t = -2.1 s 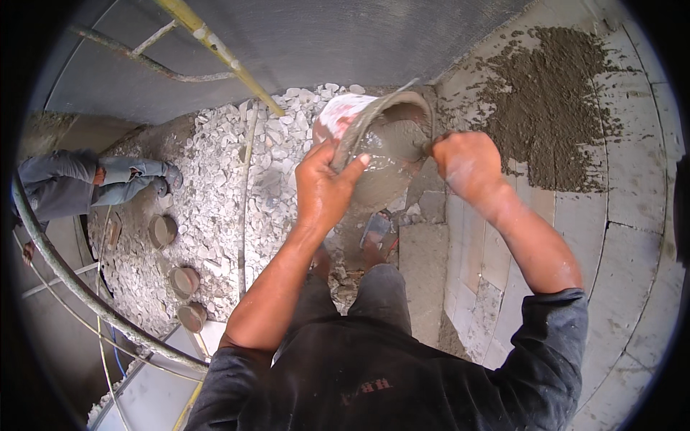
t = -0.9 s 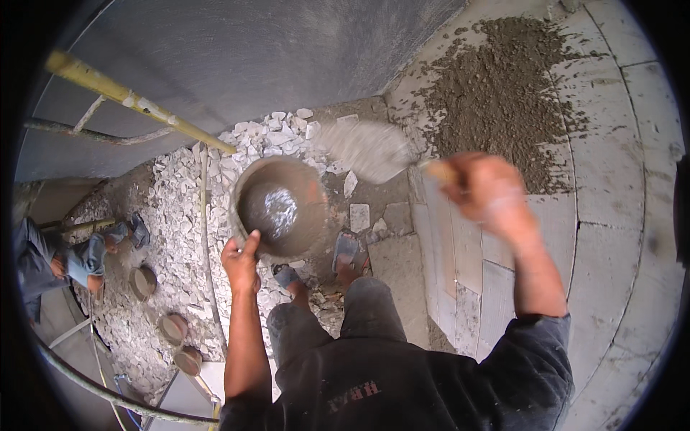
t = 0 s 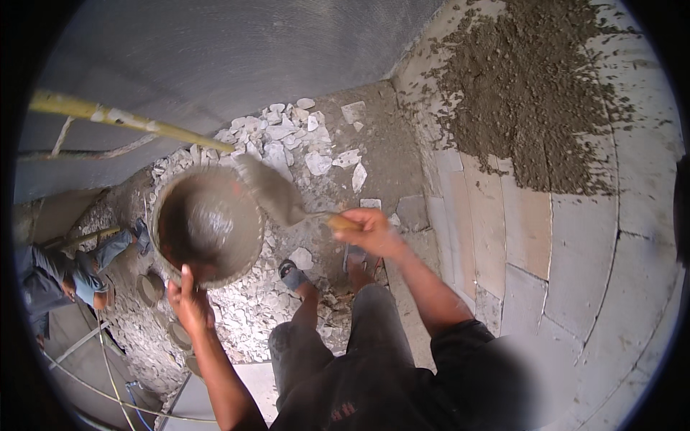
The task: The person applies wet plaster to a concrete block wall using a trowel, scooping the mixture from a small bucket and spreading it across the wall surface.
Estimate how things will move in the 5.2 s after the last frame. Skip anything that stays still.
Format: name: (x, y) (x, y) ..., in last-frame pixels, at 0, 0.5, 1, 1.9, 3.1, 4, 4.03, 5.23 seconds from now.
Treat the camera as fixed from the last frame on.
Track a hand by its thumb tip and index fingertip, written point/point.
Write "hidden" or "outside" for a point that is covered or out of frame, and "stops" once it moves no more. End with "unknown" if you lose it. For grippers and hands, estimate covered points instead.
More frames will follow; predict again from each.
steel trowel with wooden handle: (293, 207) (464, 136) (306, 197) (283, 221) (361, 273) (282, 387) (341, 392) (436, 347)
small white and red bucket: (208, 224) (264, 230) (263, 207) (273, 188) (311, 280) (215, 327) (233, 323) (352, 275)
left hand: (185, 267)/(185, 263) (239, 258)/(236, 268) (250, 239)/(244, 234) (223, 243)/(217, 232) (249, 296)/(247, 282) (177, 382)/(138, 322) (185, 379)/(140, 316) (274, 341)/(239, 294)
right hand: (340, 232)/(337, 219) (505, 192)/(507, 183) (369, 223)/(369, 221) (334, 248)/(339, 238) (406, 342)/(409, 321) (430, 379)/(418, 375) (445, 378)/(437, 374) (487, 340)/(483, 325)

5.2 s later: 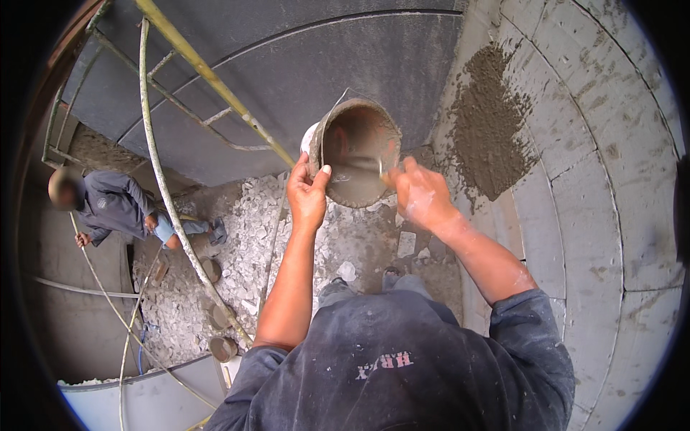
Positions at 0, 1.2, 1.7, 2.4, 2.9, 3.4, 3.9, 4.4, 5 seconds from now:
steel trowel with wooden handle: (373, 168) (372, 133) (330, 212) (253, 221) (438, 95) (435, 150) (355, 158) (358, 140) (264, 176)
small white and red bucket: (354, 151) (346, 155) (346, 173) (265, 204) (266, 233) (337, 180) (378, 138) (357, 121) (267, 155)
left hand: (328, 164)/(322, 156) (311, 182)/(308, 176) (290, 208)/(286, 196) (226, 250)/(228, 257) (236, 265)/(238, 275) (294, 198)/(288, 191) (300, 156)/(299, 148) (274, 148)/(268, 158) (224, 203)/(224, 207)
right hand: (397, 178)/(395, 171) (396, 154)/(397, 148) (362, 235)/(363, 228) (301, 239)/(306, 227) (480, 147)/(474, 138) (484, 200)/(489, 173) (381, 188)/(380, 174) (384, 167)/(384, 154) (334, 191)/(322, 165)

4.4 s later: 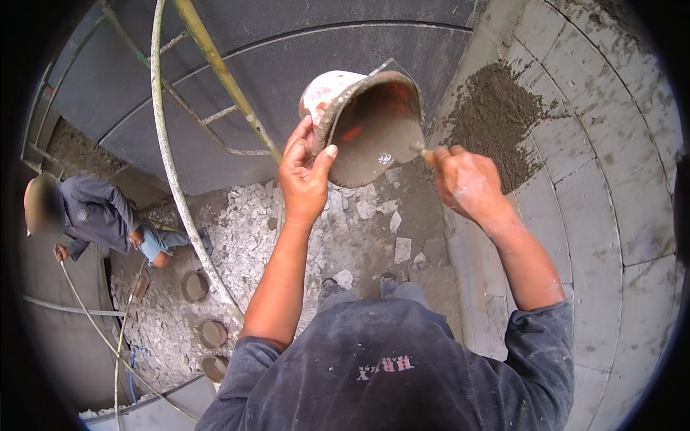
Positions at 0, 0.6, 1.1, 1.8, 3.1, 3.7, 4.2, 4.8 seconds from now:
steel trowel with wooden handle: (412, 145) (321, 178) (566, 71) (438, 192) (486, 176) (447, 382) (448, 372) (457, 375)
small white and red bucket: (364, 127) (264, 161) (284, 253) (325, 203) (237, 278) stops
left hand: (329, 147)/(319, 158) (254, 210)/(253, 215) (275, 279)/(273, 293) (293, 240)/(291, 248) (240, 310)/(235, 319) (240, 304)/(231, 306) (232, 288)/(221, 288) (232, 289)/(222, 293)
right hand: (438, 172)/(436, 160) (399, 195)/(381, 169) (572, 98)/(571, 92) (465, 220)/(462, 216) (481, 234)/(488, 223) (443, 385)/(443, 386) (437, 383)/(436, 386) (452, 373)/(447, 379)

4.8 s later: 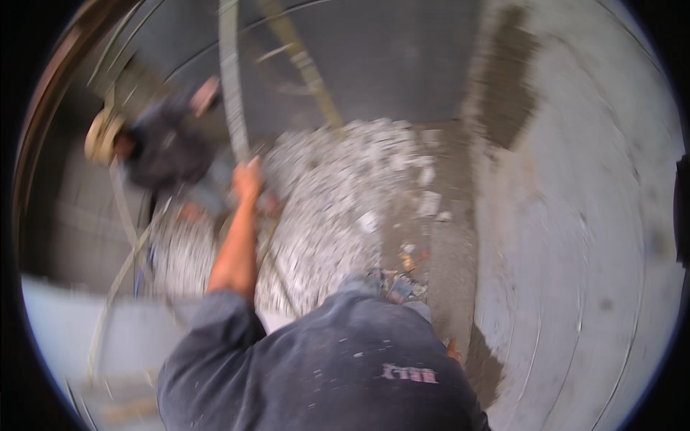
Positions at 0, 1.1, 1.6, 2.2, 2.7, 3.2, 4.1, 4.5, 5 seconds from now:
steel trowel with wooden handle: (451, 345) (453, 308) (452, 320) (458, 254) (419, 221) (390, 210) (402, 214) (395, 228) (385, 221)
small mortar-coated bucket: (223, 207) (223, 207) (343, 218) (355, 211) (376, 211) (377, 212) (386, 212) (383, 213) (382, 215)
left hand: (248, 159)/(240, 168) (352, 239)/(349, 241) (356, 212)/(355, 215) (352, 202)/(351, 206) (363, 201)/(364, 213) (349, 204)/(350, 211) (362, 201)/(368, 207) (357, 204)/(364, 210) (352, 204)/(354, 209)
right hand: (446, 341)/(439, 347) (449, 334)/(449, 336) (441, 344)/(442, 347) (449, 278)/(450, 280) (428, 242)/(432, 241) (405, 217)/(410, 218) (407, 215)/(413, 214) (398, 232)/(405, 230) (398, 229)/(404, 227)

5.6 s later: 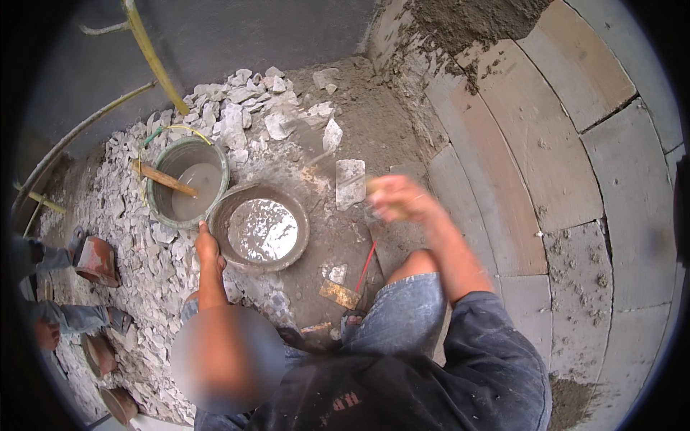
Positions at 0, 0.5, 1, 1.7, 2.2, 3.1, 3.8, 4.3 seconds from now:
steel trowel with wooden handle: (350, 178) (318, 186) (304, 242) (319, 200) (345, 170) (272, 221) (460, 108) (299, 245)
small mortar-coated bucket: (259, 227) (271, 225) (269, 222) (260, 227) (264, 226) (278, 221) (267, 226) (267, 223)
left hand: (204, 221)/(217, 222) (209, 214)/(223, 220) (208, 214)/(225, 220) (203, 219)/(213, 221) (205, 215)/(219, 221) (217, 211)/(227, 217) stops
right hand: (383, 195)/(380, 194) (370, 193)/(382, 187) (321, 250)/(326, 242) (342, 218)/(338, 210) (398, 185)/(407, 179) (314, 239)/(317, 224) (487, 153)/(495, 156) (320, 248)/(326, 239)

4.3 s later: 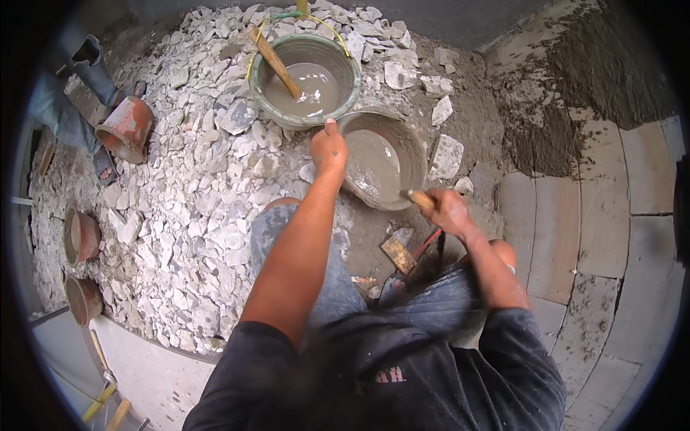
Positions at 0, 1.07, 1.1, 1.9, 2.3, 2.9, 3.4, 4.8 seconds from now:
steel trowel with wooden handle: (401, 194) (477, 103) (492, 112) (405, 192) (397, 167) (534, 100) (466, 156) (616, 166)
small mortar-coated bucket: (379, 159) (355, 161) (357, 161) (382, 159) (376, 158) (361, 158) (378, 160) (369, 159)
left hand: (327, 119)/(336, 134) (305, 124)/(311, 131) (306, 124)/(313, 131) (334, 119)/(334, 132) (322, 119)/(332, 132) (310, 122)/(318, 129) (330, 117)/(335, 127) (317, 123)/(324, 132)
right hand: (423, 205)/(428, 200) (495, 146)/(490, 143) (503, 146)/(498, 144) (430, 205)/(430, 198) (439, 205)/(440, 195) (541, 156)/(537, 152) (501, 188)/(501, 186) (610, 193)/(607, 204)

